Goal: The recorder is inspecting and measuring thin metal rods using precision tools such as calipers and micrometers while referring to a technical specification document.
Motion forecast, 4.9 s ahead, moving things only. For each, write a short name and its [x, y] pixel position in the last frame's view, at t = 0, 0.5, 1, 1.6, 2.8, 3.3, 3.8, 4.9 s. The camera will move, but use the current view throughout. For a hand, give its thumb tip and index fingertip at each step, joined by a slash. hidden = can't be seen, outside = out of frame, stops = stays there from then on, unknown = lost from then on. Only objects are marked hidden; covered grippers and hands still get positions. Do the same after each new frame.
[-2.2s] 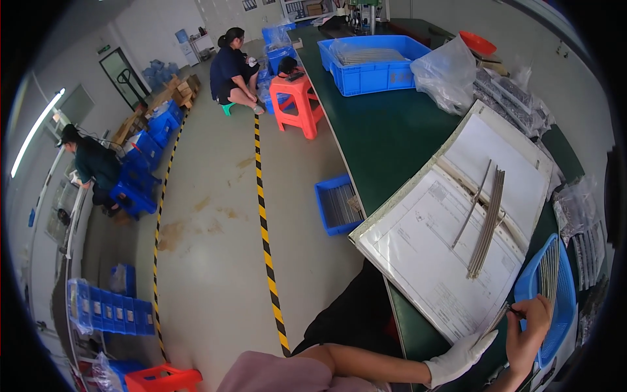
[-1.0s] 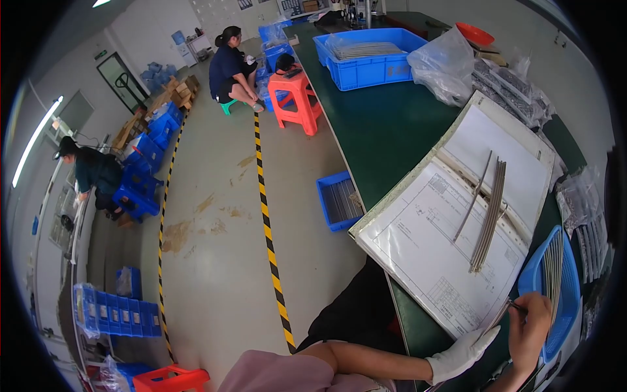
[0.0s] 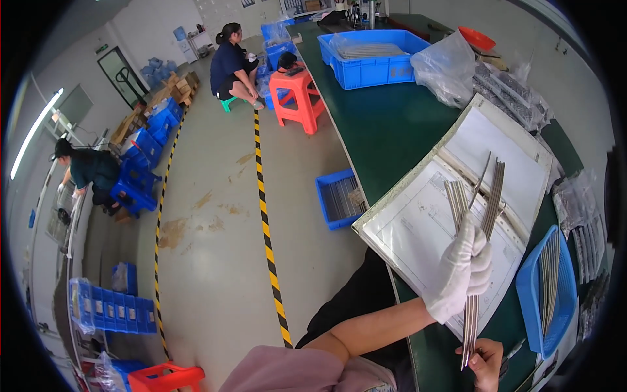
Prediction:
bundle of thin metal rods: [468, 269] [468, 266] [446, 265] [446, 279] [460, 267] [462, 269] [461, 269] [452, 267]
small black plug gauge: [507, 311] [487, 326] [465, 340] [464, 349] [482, 337] [484, 338] [487, 336] [479, 337]
left hand: [464, 215]/[470, 255] [474, 258]/[472, 287] [450, 254]/[446, 289] [450, 250]/[443, 283] [465, 256]/[468, 283] [467, 256]/[471, 281] [475, 262]/[480, 280] [466, 267]/[475, 280]
right hand: [475, 355]/[463, 352] [463, 349]/[451, 355] [472, 348]/[477, 342] [455, 347]/[448, 347] [466, 342]/[467, 343] [472, 337]/[471, 343] [477, 338]/[475, 342] [466, 340]/[464, 345]

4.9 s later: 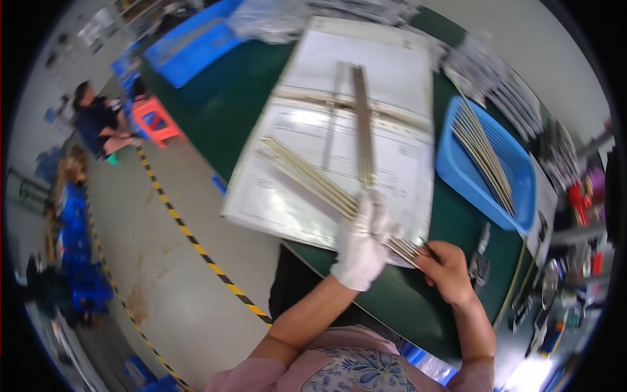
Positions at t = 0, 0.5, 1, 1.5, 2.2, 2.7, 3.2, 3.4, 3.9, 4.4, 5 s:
small black plug gauge: [430, 251] [416, 267] [411, 273] [410, 270] [408, 271] [416, 274] [420, 274] [417, 276] [418, 277] [425, 278] [416, 275]
left hand: [359, 194]/[379, 202] [345, 197]/[357, 219] [347, 200]/[357, 225] [347, 195]/[353, 229] [349, 197]/[356, 231] [353, 197]/[358, 231] stops
right hand: [416, 261]/[418, 265] [404, 277]/[400, 277] [421, 277]/[426, 272] [422, 277]/[429, 274] [410, 278]/[429, 278] [418, 283]/[441, 279] [416, 283]/[441, 281] [416, 285]/[439, 282] [418, 281]/[434, 277] [415, 287]/[432, 276] [417, 288]/[433, 276]

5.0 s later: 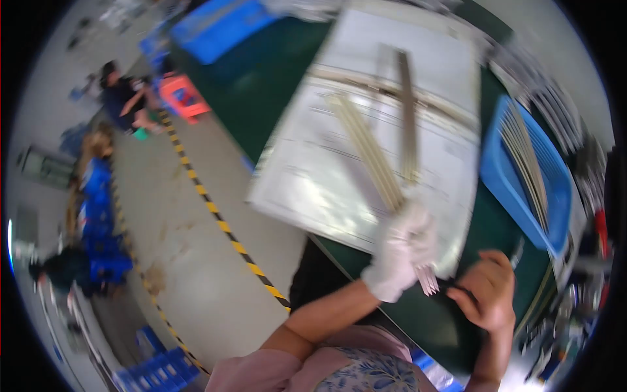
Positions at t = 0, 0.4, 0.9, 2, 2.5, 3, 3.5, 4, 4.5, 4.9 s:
bundle of thin metal rods: [391, 192] [411, 184] [399, 187] [392, 197] [401, 191] [410, 189] [412, 188] [411, 189] [405, 186] [397, 196]
left hand: [408, 195]/[406, 234] [428, 189]/[426, 225] [417, 189]/[413, 229] [409, 189]/[403, 229] [422, 197]/[415, 233] [428, 194]/[423, 229] [431, 194]/[424, 230] [431, 195]/[424, 228] [428, 193]/[418, 232] [415, 190]/[407, 229]
right hand: [445, 298]/[463, 288] [459, 284]/[468, 283] [452, 292]/[469, 285] [438, 294]/[459, 291] [443, 290]/[456, 290] [449, 288]/[453, 283] [447, 292]/[451, 285] stops

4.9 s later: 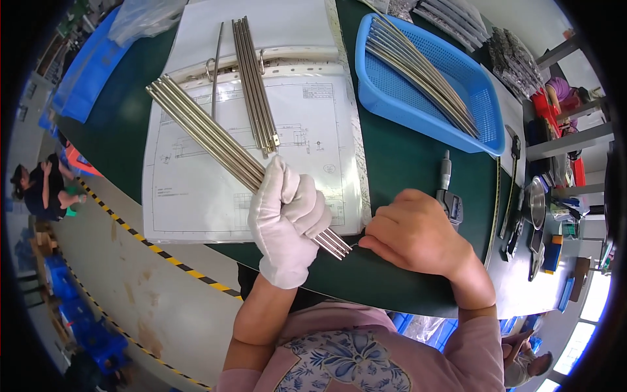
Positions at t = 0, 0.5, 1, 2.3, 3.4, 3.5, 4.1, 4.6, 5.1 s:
bundle of thin metal rods: [250, 173] [246, 176] [245, 179] [254, 175] [280, 187] [277, 186] [266, 197] [266, 195] [264, 190]
small black plug gauge: [357, 244] [355, 246] [357, 239] hidden [399, 223] [398, 224] [375, 253] [384, 234] [384, 236]
left hand: [268, 158]/[279, 202] [261, 159]/[276, 200] [257, 161]/[274, 202] [261, 153]/[268, 197] [264, 150]/[290, 185] [263, 151]/[290, 187] [243, 163]/[274, 194] stops
right hand: [368, 244]/[377, 235] [370, 244]/[373, 240] [366, 248]/[377, 244] [364, 262]/[390, 248] [395, 184]/[401, 218] [394, 184]/[400, 218] [382, 249]/[379, 246] [385, 222]/[381, 235] [385, 236]/[376, 238]

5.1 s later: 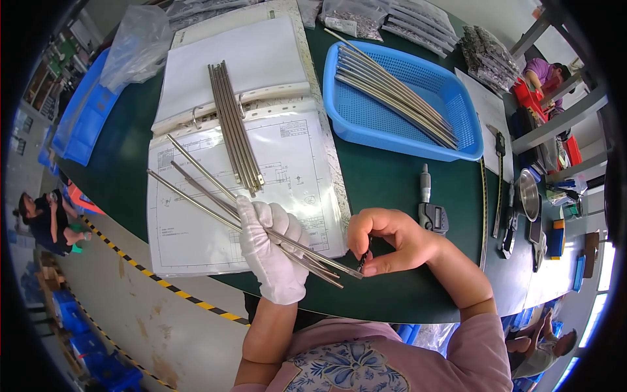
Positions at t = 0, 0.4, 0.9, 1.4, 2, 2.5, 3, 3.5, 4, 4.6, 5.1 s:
bundle of thin metal rods: [254, 225] [251, 223] [260, 208] [259, 209] [256, 210] [257, 210] [256, 210] [253, 215] [235, 228] [244, 233] [239, 231]
small black plug gauge: [365, 255] [377, 257] [362, 260] [371, 257] [363, 267] [356, 260] [362, 267] [374, 265] [387, 263] [369, 268] [358, 263]
left hand: [233, 202]/[264, 228] [251, 197]/[280, 225] [267, 186]/[293, 207] [265, 186]/[293, 210] [263, 187]/[291, 211] [264, 186]/[289, 211] [264, 188]/[289, 208] [248, 195]/[280, 207] [234, 205]/[271, 230] [220, 210]/[256, 230] [226, 211]/[264, 229]
right hand: [365, 255]/[360, 258] [370, 265]/[366, 259] [370, 262]/[371, 257] [372, 264]/[368, 256] [368, 269]/[367, 269] [352, 270]/[355, 259] [344, 271]/[349, 263] [353, 272]/[360, 279] [366, 272]/[367, 269] [379, 262]/[374, 262] [388, 239]/[380, 235]

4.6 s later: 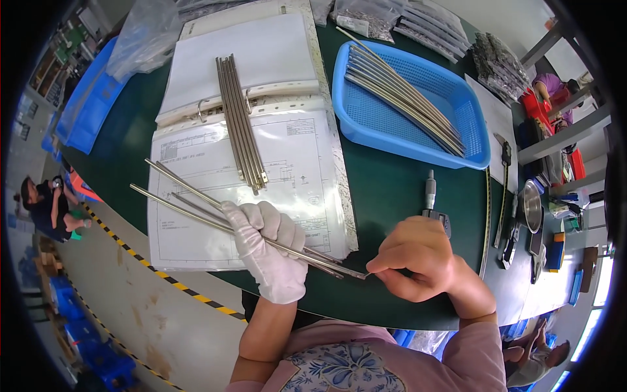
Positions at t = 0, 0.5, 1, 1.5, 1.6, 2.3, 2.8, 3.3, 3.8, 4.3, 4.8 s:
bundle of thin metal rods: [245, 231] [240, 229] [242, 215] [214, 153] [209, 130] [230, 100] stops
small black plug gauge: [369, 273] [359, 267] [349, 261] [392, 237] [404, 223] [403, 218] [534, 132] [456, 97] [454, 110] [450, 110] [436, 111]
single thin metal rod: hidden [246, 219] [247, 208] [318, 136] [354, 111] [309, 138] [420, 111] [374, 154] [382, 178] stops
left hand: [221, 207]/[257, 228] [228, 207]/[266, 228] [237, 198]/[270, 226] [212, 137]/[231, 140] [217, 123]/[225, 125] [268, 148]/[250, 111] [421, 136]/[400, 145] [372, 162]/[392, 179] [381, 188]/[397, 201] [379, 191]/[397, 200] [382, 196]/[399, 200]
right hand: [380, 267]/[375, 267] [390, 245]/[382, 240] [354, 269]/[360, 255] [386, 245]/[379, 252] [395, 233]/[387, 237] [388, 229]/[388, 228] [536, 150]/[520, 136] [461, 115]/[475, 99] [461, 125]/[473, 117] [459, 127]/[473, 122] [441, 122]/[461, 126]

